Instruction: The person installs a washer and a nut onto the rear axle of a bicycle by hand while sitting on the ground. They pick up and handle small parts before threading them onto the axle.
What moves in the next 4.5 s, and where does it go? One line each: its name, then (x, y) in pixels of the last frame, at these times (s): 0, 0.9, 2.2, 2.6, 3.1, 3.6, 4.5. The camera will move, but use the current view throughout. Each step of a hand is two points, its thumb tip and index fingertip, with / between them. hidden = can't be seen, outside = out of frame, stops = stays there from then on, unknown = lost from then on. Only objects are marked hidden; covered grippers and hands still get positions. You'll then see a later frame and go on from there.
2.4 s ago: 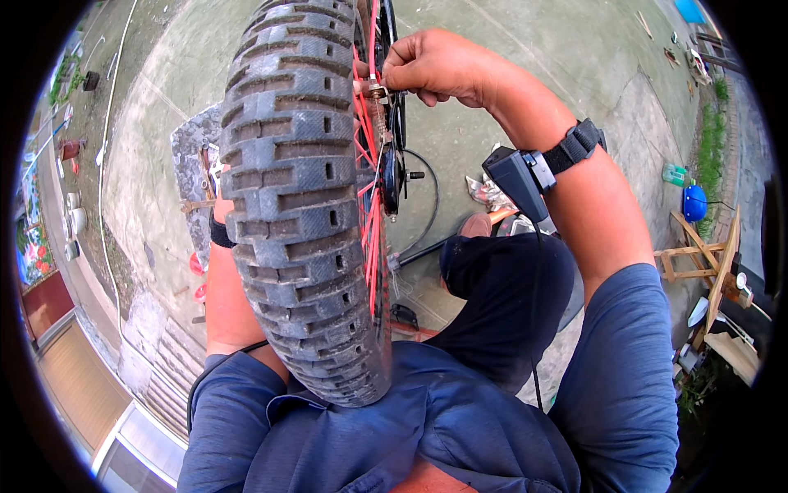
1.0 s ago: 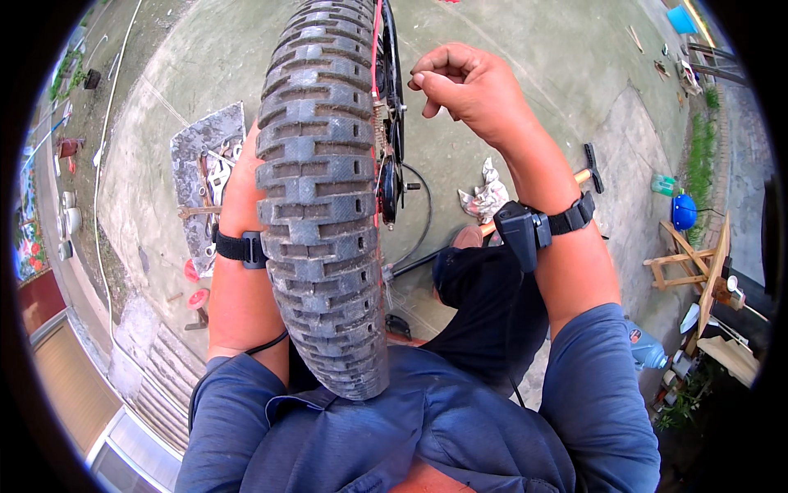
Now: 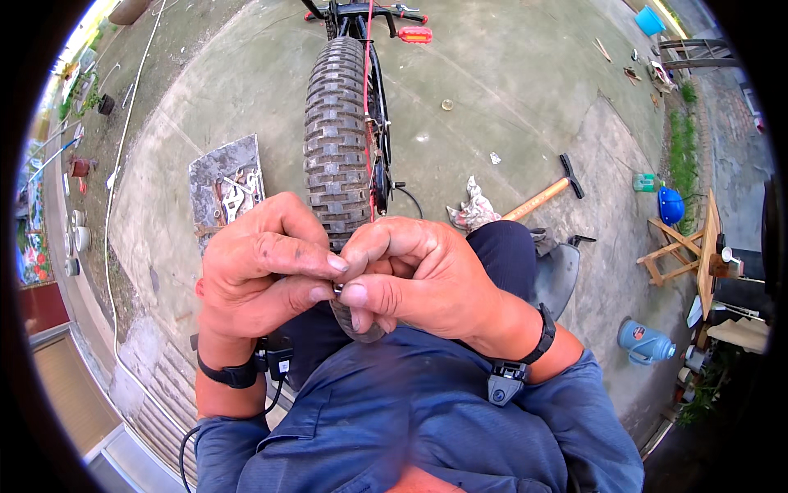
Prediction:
small metal nut: (337, 288) (263, 174) hidden hidden hidden hidden hidden
left hand: (339, 293)/(340, 261) (256, 177)/(258, 168) (325, 132)/(328, 129) (322, 128)/(325, 126) (204, 266)/(211, 262) (181, 302)/(197, 318) (363, 135)/(363, 127)
right hand: (350, 285)/(338, 274) (380, 160)/(397, 127) (390, 126)/(397, 122) (402, 131)/(414, 125) (406, 136)/(418, 127) (399, 134)/(408, 129) (388, 140)/(386, 134)

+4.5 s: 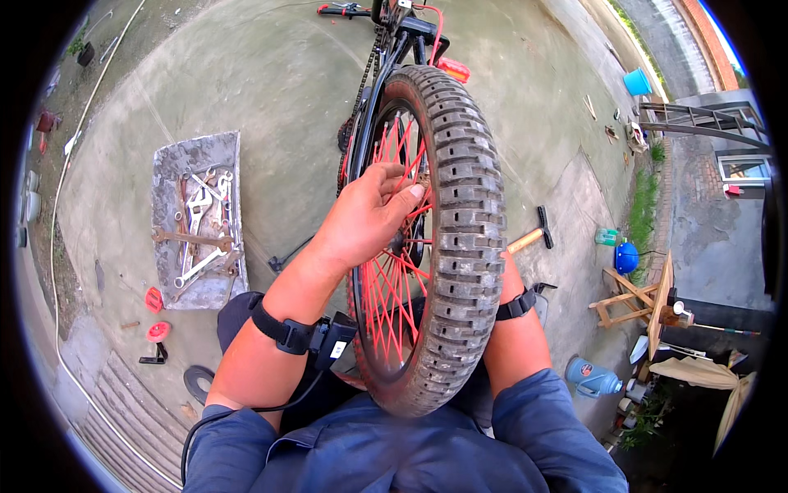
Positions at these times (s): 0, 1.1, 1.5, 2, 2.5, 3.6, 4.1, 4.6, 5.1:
small metal bolt with washer: hidden hidden hidden (405, 172) (408, 168) (408, 168) (421, 169) stops
left hand: (415, 187)/(404, 171) (421, 171)/(397, 167) (418, 173)/(397, 162) (401, 170)/(384, 153) (402, 163)/(385, 147) (396, 162)/(388, 145) (392, 160)/(386, 147) (397, 160)/(390, 148) (410, 169)/(399, 145)
right hand: (430, 193)/(425, 183) (413, 184)/(421, 178) (411, 185)/(420, 178) (417, 178)/(407, 169) (419, 171)/(411, 166) (415, 172)/(414, 171) (408, 186)/(426, 178) (410, 180)/(427, 177) (409, 178)/(424, 178)

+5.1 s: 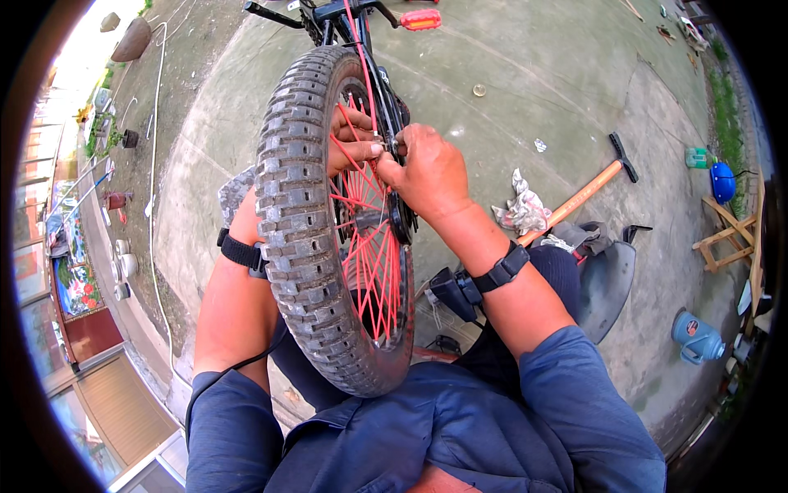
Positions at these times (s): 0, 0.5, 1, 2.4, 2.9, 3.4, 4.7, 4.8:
left hand: (378, 145)/(370, 125) (376, 143)/(369, 124) (375, 137)/(362, 112) (380, 139)/(370, 128) (367, 147)/(368, 129) (201, 347)/(212, 323) (200, 378)/(209, 386) (206, 385)/(206, 383)
right hand: (386, 153)/(406, 146) (394, 159)/(405, 145) (400, 157)/(407, 145) (390, 154)/(409, 149) (394, 156)/(410, 147) (395, 153)/(412, 148) (432, 146)/(433, 139) (428, 147)/(431, 138)

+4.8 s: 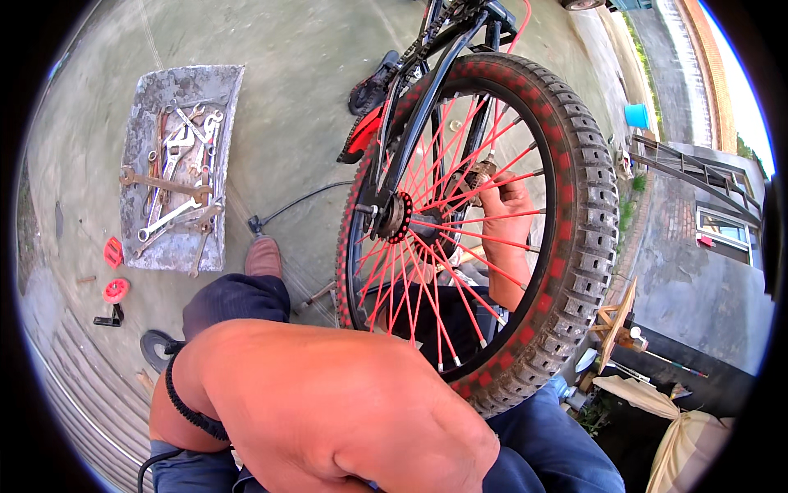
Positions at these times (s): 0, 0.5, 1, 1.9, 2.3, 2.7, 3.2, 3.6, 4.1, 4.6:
left hand: outside (411, 478)/(439, 470) (433, 147)/(434, 142) (433, 129)/(431, 121) (423, 123)/(427, 116) (564, 412)/(574, 387) outside outside/(566, 487) (646, 396)/(598, 337) (583, 435)/(562, 408)
right hand: (481, 179)/(485, 173) (479, 180)/(483, 172) (477, 179)/(478, 173) (476, 180)/(477, 171) (482, 178)/(482, 167) (521, 182)/(497, 167) (457, 159)/(462, 157) (453, 162)/(457, 162) (451, 177)/(460, 179) (444, 183)/(450, 182)

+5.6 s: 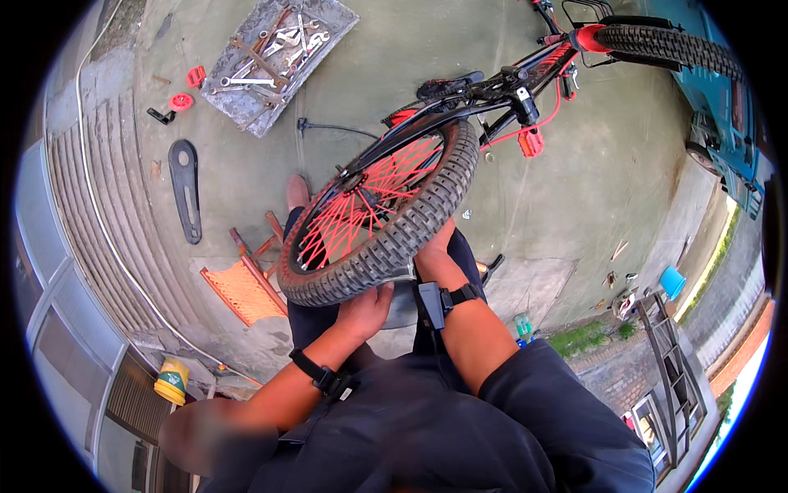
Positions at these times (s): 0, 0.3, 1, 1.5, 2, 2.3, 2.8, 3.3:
left hand: (387, 287)/(382, 270) (399, 233)/(395, 221) (384, 219)/(383, 205) (390, 212)/(386, 196) (393, 223)/(398, 194) (401, 217)/(407, 187) (406, 210)/(406, 177) (404, 205)/(395, 181)
right hand: (422, 199)/(421, 193) (410, 199)/(417, 195) (404, 205)/(412, 202) (402, 202)/(409, 202) (400, 202)/(406, 201) (400, 202)/(406, 201) (407, 204)/(408, 200) (420, 204)/(407, 196)

